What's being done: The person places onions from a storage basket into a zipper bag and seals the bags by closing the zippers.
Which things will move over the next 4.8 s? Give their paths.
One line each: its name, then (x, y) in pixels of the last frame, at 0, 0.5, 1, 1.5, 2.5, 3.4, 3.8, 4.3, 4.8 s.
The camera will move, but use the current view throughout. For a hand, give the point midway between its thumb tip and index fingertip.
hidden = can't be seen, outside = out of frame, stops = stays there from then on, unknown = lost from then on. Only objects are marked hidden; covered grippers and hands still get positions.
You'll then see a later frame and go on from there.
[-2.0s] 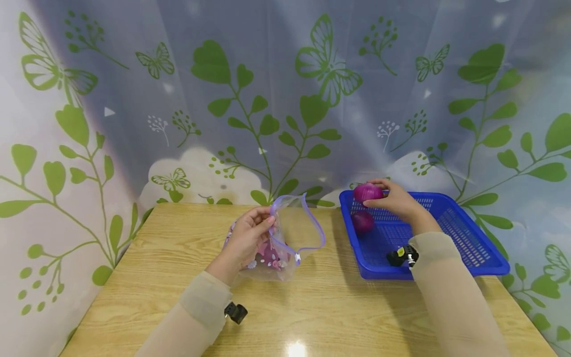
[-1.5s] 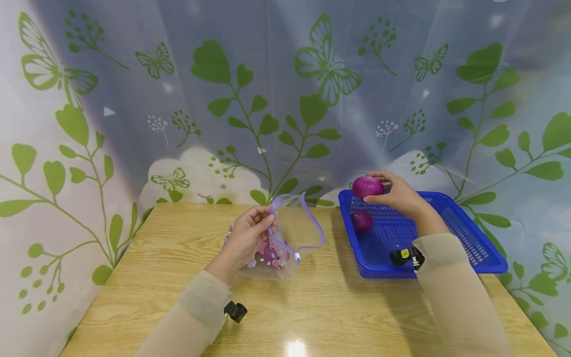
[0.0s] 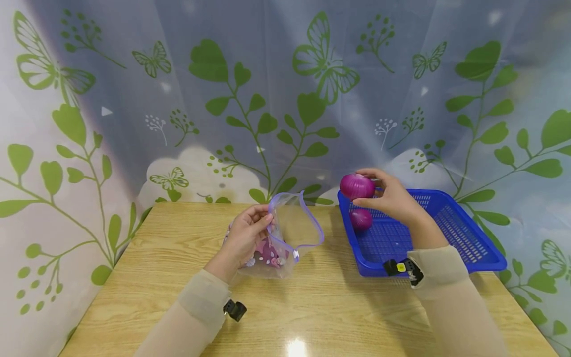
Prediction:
purple onion: (356, 187) (350, 190) (343, 193) (333, 198) (312, 206) (305, 208) (291, 243) stops
right hand: (351, 186) (345, 189) (339, 193) (329, 199) (311, 207) (303, 209) (305, 204) (309, 203) (311, 203)

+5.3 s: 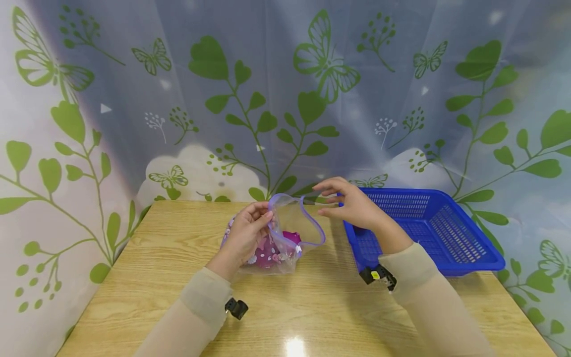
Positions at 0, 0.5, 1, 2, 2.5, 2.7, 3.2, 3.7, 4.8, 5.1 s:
right hand: (314, 200) (321, 194) (329, 189) (346, 187) (353, 192) (357, 195) (363, 202) (362, 209) (351, 214) (351, 215)

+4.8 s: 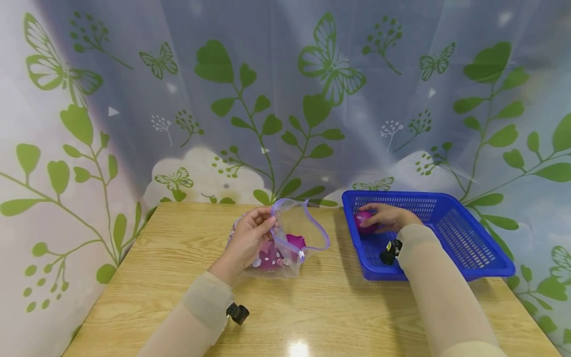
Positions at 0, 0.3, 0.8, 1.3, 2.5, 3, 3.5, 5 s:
purple onion: (365, 221) (365, 222) (368, 220) (376, 210) (372, 196) (365, 197) (351, 199) (316, 212)
right hand: (356, 217) (356, 218) (360, 216) (367, 207) (364, 193) (358, 194) (346, 196) (312, 210)

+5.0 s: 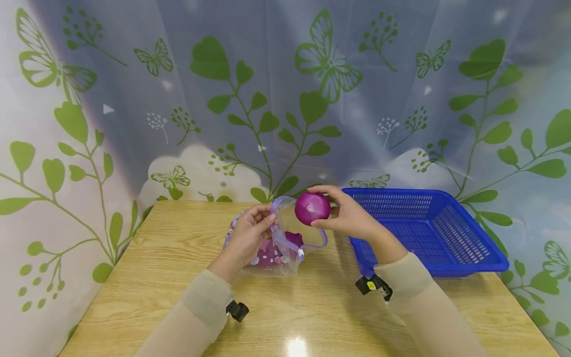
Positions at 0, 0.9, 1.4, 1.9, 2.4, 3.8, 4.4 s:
purple onion: (312, 208) (302, 214) (282, 221) stops

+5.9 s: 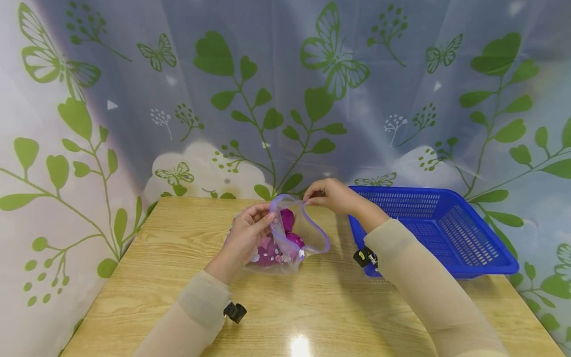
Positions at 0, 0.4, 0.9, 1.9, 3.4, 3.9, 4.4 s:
clear patterned zipper bag: (279, 238) (276, 238) (272, 239) (270, 238) (284, 227) (283, 221) (284, 210)
left hand: (274, 210) (280, 218) (290, 238) (310, 269) (257, 233) (246, 221) (239, 203)
right hand: (304, 202) (306, 198) (307, 193) (310, 192) (333, 194) (341, 194) (343, 187)

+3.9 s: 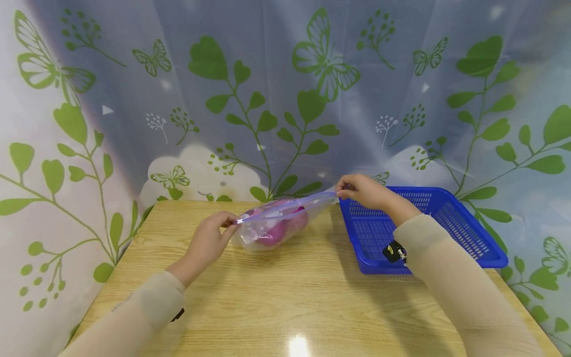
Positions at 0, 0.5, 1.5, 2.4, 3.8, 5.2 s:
clear patterned zipper bag: (279, 221) (280, 211) (282, 199) (281, 199) (284, 211) (285, 216)
left hand: (242, 222) (235, 205) (234, 178) (233, 179) (239, 186) (245, 191)
right hand: (336, 194) (337, 187) (337, 171) (338, 170) (339, 181) (309, 180)

